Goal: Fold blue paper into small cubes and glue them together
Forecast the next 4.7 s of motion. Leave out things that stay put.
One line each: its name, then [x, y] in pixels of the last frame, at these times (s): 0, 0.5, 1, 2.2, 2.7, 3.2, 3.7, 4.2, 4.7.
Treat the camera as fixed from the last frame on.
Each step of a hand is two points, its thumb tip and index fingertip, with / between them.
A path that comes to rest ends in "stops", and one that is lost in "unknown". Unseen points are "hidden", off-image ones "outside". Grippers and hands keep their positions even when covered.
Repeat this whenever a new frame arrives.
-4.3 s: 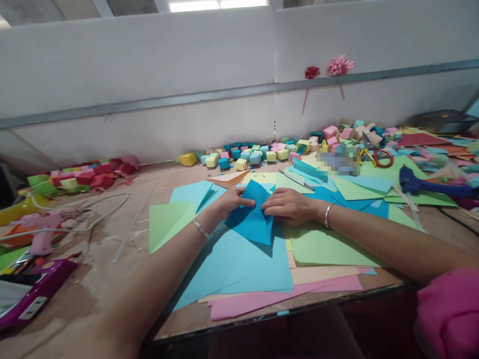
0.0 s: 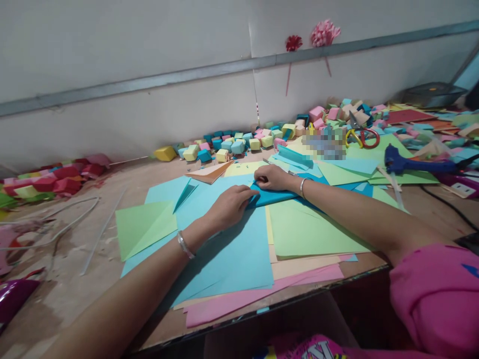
dark blue creased paper square: [265, 196] [262, 196] [258, 197] [259, 196] [263, 195] [269, 191] [277, 193] [280, 192] [260, 190]
left hand: [249, 202]/[261, 196] [272, 229]/[268, 199] [281, 237]/[263, 220] [262, 219]/[256, 216] [261, 212]/[268, 208] [266, 205]/[272, 208] [276, 199]/[284, 202] [275, 197]/[295, 199] [277, 201]/[292, 196]

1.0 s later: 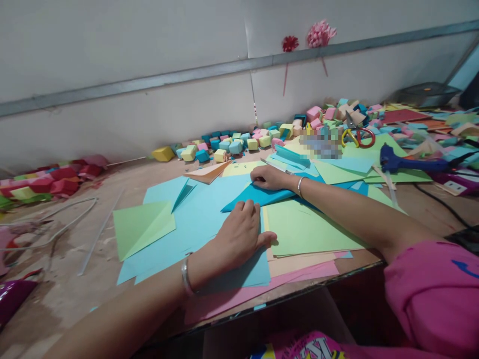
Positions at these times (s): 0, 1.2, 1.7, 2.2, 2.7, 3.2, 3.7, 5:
dark blue creased paper square: [256, 196] [257, 195] [260, 195] [266, 191] [274, 192] [277, 191] [258, 190] [257, 182]
left hand: [278, 236]/[260, 219] [259, 218]/[254, 215] [259, 211]/[266, 207] [264, 204]/[270, 207] [273, 198]/[281, 201] [272, 196]/[293, 198] [274, 200]/[289, 195] [241, 182]/[239, 176]
right hand: [258, 183]/[257, 185] [256, 183]/[257, 186] [257, 183]/[257, 186] [258, 181]/[257, 184] [260, 181]/[259, 182] [260, 182]/[258, 183] [254, 181]/[256, 183] [256, 165]/[256, 166]

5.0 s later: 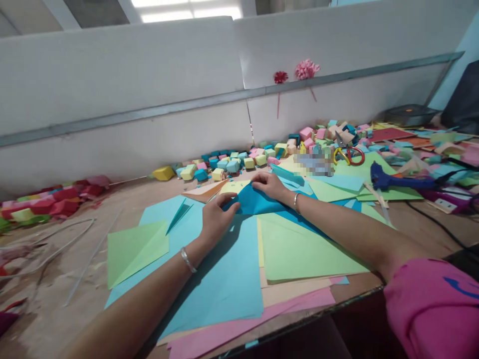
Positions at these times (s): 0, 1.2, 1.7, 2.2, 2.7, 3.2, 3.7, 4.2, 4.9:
dark blue creased paper square: [253, 201] [236, 192] [239, 196] [234, 194] [229, 188] [234, 185] [239, 193] [241, 198] [243, 203]
left hand: [237, 202]/[235, 195] [222, 196]/[220, 202] [225, 200]/[223, 192] [215, 200]/[213, 193] [214, 197]/[211, 192] [220, 194]/[222, 192] [225, 199]/[225, 196] [227, 200]/[228, 200] [224, 199]/[226, 196]
right hand: [252, 185]/[252, 185] [248, 189]/[248, 184] [252, 190]/[251, 184] [257, 192]/[246, 183] [245, 198]/[242, 191] [250, 186]/[252, 187] [248, 187]/[252, 187] [251, 181]/[258, 184] [254, 182]/[255, 186]

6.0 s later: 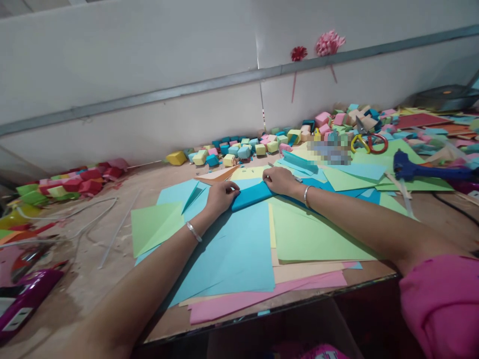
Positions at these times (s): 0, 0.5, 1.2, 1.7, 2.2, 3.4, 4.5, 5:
left hand: [237, 192]/[240, 191] [239, 193]/[240, 194] [241, 194]/[243, 193] [236, 192]/[238, 191] [237, 194]/[240, 193] [241, 204]/[245, 196] [251, 204]/[241, 198] [228, 214]/[237, 198]

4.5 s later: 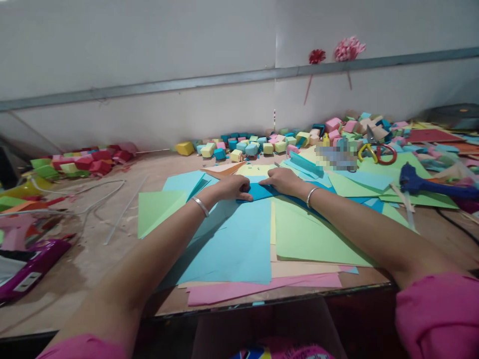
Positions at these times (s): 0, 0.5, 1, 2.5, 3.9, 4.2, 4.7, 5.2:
dark blue creased paper square: [257, 191] [255, 194] [263, 190] [265, 189] [258, 167] [255, 177] [254, 173] [256, 163]
left hand: [254, 200]/[244, 193] [232, 207]/[241, 193] [263, 197]/[251, 195] [256, 201]/[264, 187] [239, 173]/[242, 170] [249, 168]/[254, 170] [258, 175]/[256, 174] [260, 179]/[259, 175]
right hand: [269, 183]/[261, 183] [268, 182]/[261, 184] [268, 182]/[260, 183] [288, 193]/[291, 187] [282, 162]/[277, 161] [275, 165]/[275, 164] [261, 176]/[265, 177] [262, 175]/[265, 174]

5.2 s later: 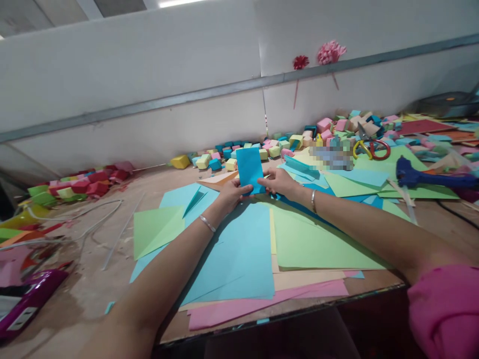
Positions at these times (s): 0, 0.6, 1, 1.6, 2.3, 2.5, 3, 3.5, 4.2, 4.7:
dark blue creased paper square: [251, 172] [249, 170] [246, 179] [250, 178] [249, 181] [247, 183] [251, 189] [252, 174] [259, 173] [261, 179]
left hand: [256, 187]/[255, 182] [252, 182]/[251, 180] [240, 174]/[236, 178] [245, 178]/[242, 183] [251, 172]/[248, 173] [240, 176]/[238, 173] [244, 184]/[242, 179] [248, 181]/[244, 173] stops
right hand: [258, 183]/[260, 182] [261, 189]/[262, 185] [262, 196]/[265, 191] [258, 190]/[265, 191] [251, 183]/[271, 185] [258, 176]/[266, 180] [266, 186]/[260, 189] [266, 176]/[270, 180] [270, 173]/[282, 176] [273, 166]/[273, 160]

